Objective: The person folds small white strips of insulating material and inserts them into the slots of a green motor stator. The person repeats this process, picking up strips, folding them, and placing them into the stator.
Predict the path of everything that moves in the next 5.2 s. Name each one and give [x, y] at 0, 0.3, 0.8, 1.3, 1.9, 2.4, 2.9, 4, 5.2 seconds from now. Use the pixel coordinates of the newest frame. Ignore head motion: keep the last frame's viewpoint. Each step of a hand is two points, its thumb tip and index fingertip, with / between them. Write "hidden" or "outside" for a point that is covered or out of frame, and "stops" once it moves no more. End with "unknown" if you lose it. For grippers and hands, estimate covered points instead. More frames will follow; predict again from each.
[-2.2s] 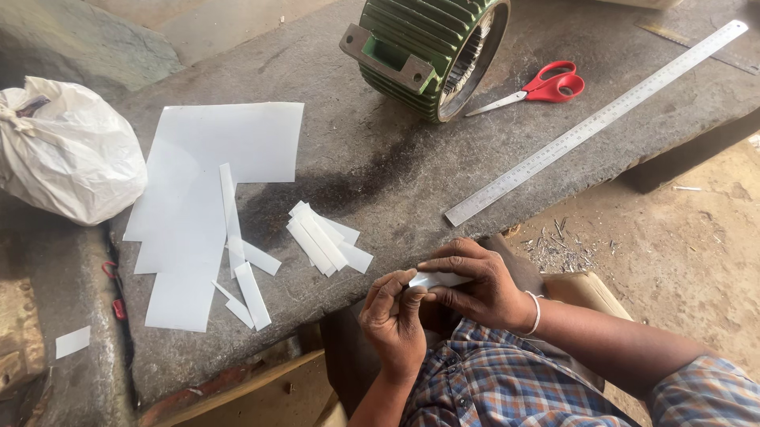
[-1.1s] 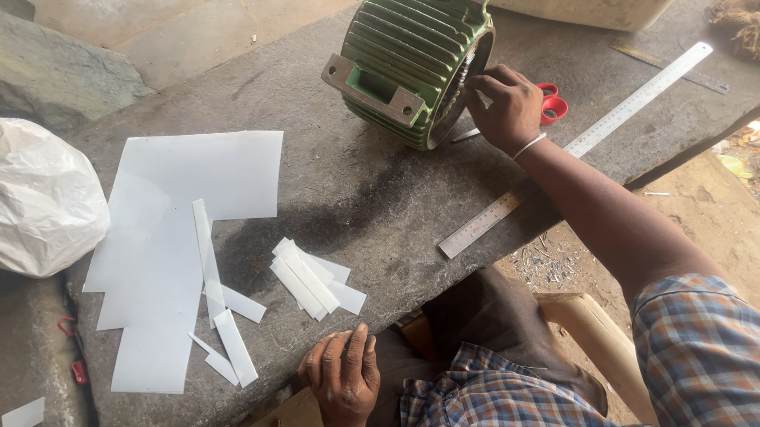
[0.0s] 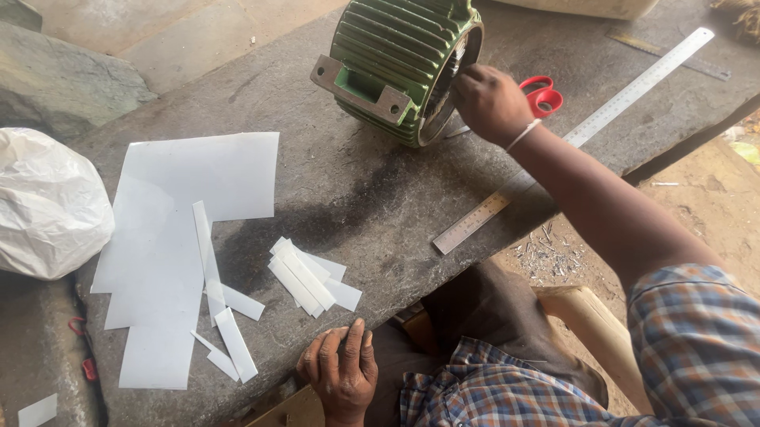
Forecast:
white insulating strip: hidden hidden hidden hidden hidden hidden hidden [425, 321] [461, 371]
left hand: [371, 337]/[359, 322] [371, 335]/[359, 321] [372, 336]/[359, 320] [372, 337]/[361, 323] [372, 337]/[360, 322] [372, 337]/[362, 322] [341, 336]/[287, 301] [423, 327]/[416, 316] [444, 352]/[439, 344]
right hand: [450, 88]/[456, 88] [459, 91]/[461, 93] [458, 84]/[453, 71] [460, 76]/[470, 67] [467, 76]/[474, 63] [470, 76]/[477, 60] [510, 62]/[510, 47] [503, 287]/[502, 266] [458, 345]/[446, 331]

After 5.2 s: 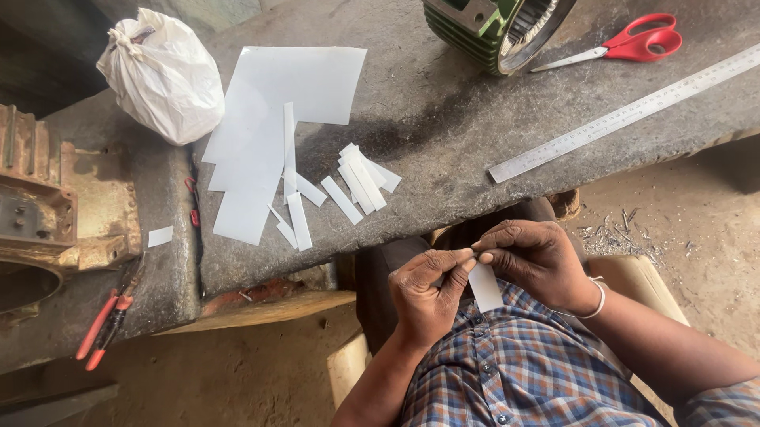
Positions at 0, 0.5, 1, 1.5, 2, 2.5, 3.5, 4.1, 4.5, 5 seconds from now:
white insulating strip: [483, 282] [481, 283] [480, 275] [468, 266] [472, 270] [473, 267] [493, 244] [482, 282] [481, 277] [484, 283]
left hand: [472, 260]/[468, 251] [470, 257]/[466, 250] [467, 255]/[466, 250] [461, 250]/[464, 248] [470, 251]/[469, 252] [469, 251]/[468, 252] [457, 252]/[458, 242] [469, 257]/[465, 245] stops
right hand: [487, 262]/[479, 249] [482, 258]/[478, 253] [480, 248]/[477, 245] [481, 243]/[471, 248] [483, 248]/[474, 252] [484, 248]/[476, 253] [499, 227]/[493, 204] [483, 260]/[476, 252] [483, 257]/[473, 244] [485, 257]/[480, 253]

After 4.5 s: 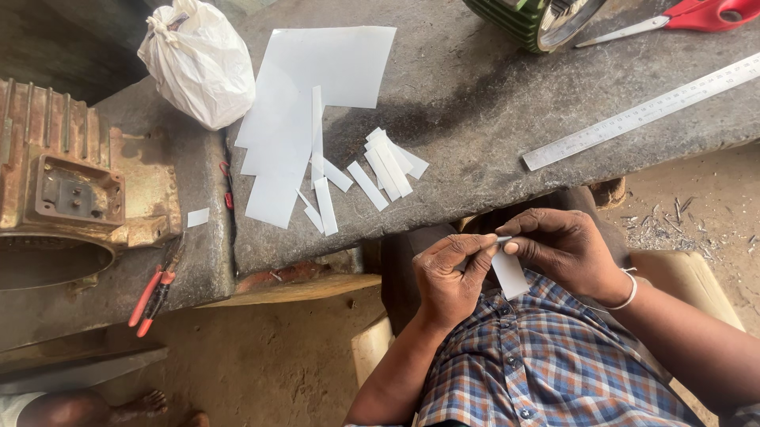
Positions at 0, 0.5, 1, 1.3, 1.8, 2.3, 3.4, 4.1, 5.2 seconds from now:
white insulating strip: [508, 269] [511, 275] [506, 263] [496, 258] [494, 264] [503, 269] [471, 181] [490, 162] [489, 163]
long steel ruler: [677, 101] [677, 101] [677, 101] [677, 101] [677, 101] [677, 101] [723, 80] [725, 50] [703, 48]
left hand: [495, 244]/[492, 236] [500, 248]/[495, 241] [498, 244]/[493, 236] [491, 241]/[492, 237] [498, 250]/[499, 248] [503, 256]/[503, 256] [494, 190]/[499, 187] [536, 210]/[526, 161] [523, 202]/[519, 157]
right hand: [512, 249]/[501, 234] [514, 248]/[509, 244] [511, 238]/[509, 233] [509, 236]/[500, 239] [513, 244]/[503, 245] [517, 260]/[509, 259] [541, 173]/[539, 135] [548, 130]/[543, 121] [526, 150]/[513, 131]

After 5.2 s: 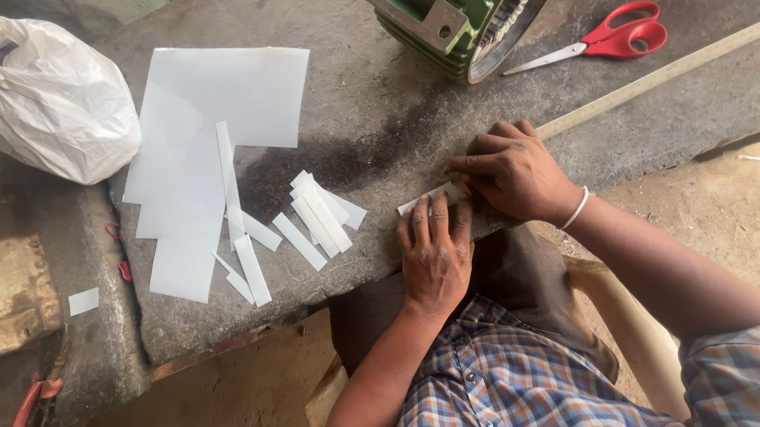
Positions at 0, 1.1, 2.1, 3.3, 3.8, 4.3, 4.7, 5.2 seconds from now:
white insulating strip: [430, 198] [419, 208] [432, 204] [454, 306] [468, 297] [560, 61] outside outside
long steel ruler: [629, 91] [667, 115] [630, 99] [652, 103] stops
left hand: [468, 235]/[460, 193] [473, 248]/[450, 207] [460, 237]/[464, 203] [464, 319]/[452, 307] [454, 308]/[446, 289] [428, 287]/[420, 271] [410, 281]/[409, 267] [411, 282]/[412, 269]
right hand: [465, 184]/[451, 165] [494, 178]/[486, 172] [461, 185]/[448, 170] [474, 320]/[460, 305] [461, 316]/[458, 284] [541, 65]/[556, 54] outside outside

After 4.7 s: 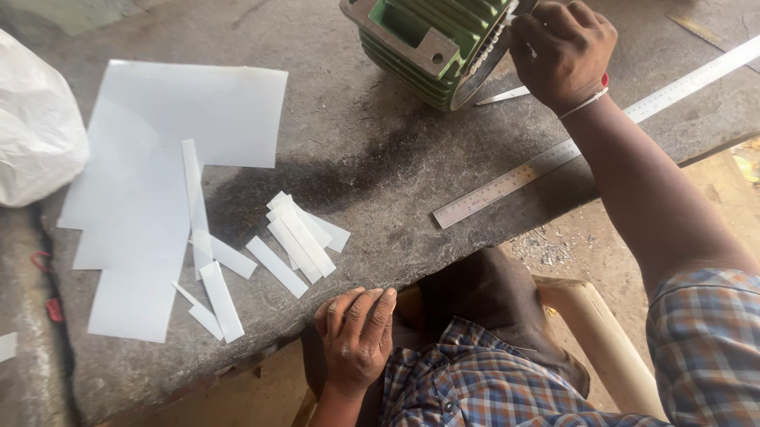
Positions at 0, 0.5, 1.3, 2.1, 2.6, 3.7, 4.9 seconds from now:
white insulating strip: hidden hidden hidden hidden hidden [449, 338] [462, 356]
left hand: [393, 305]/[392, 291] [394, 307]/[395, 292] [392, 307]/[394, 291] [390, 308]/[394, 291] [389, 308]/[394, 292] [439, 335]/[435, 325] [445, 328]/[441, 317]
right hand: [526, 31]/[520, 35] [519, 25]/[512, 27] [532, 28]/[532, 47] [521, 28]/[519, 32] [520, 20]/[534, 2] [463, 345]/[456, 315] [459, 326]/[449, 311]

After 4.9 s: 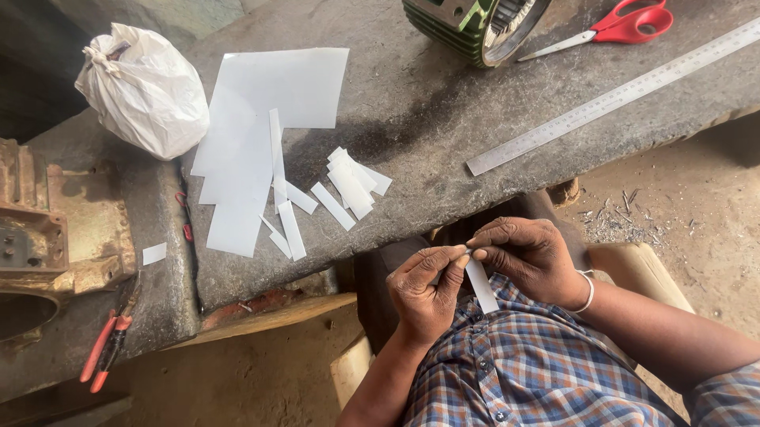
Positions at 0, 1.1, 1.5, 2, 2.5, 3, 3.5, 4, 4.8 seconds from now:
white insulating strip: [480, 282] hidden hidden [499, 240] [477, 283] [478, 284] [476, 289] [469, 276] [466, 232]
left hand: [464, 256]/[461, 247] [471, 264]/[471, 265] [469, 265]/[465, 269] [465, 252]/[464, 249] [467, 256]/[464, 248] [465, 259]/[462, 250] [465, 262]/[460, 256] [462, 255]/[459, 251] [460, 235]/[460, 236]
right hand: [480, 258]/[473, 245] [483, 261]/[476, 257] [481, 273]/[478, 272] [511, 227]/[503, 197] [482, 260]/[478, 254] [483, 263]/[474, 256] [477, 261]/[477, 254] [473, 256]/[473, 249] [484, 226]/[476, 201]

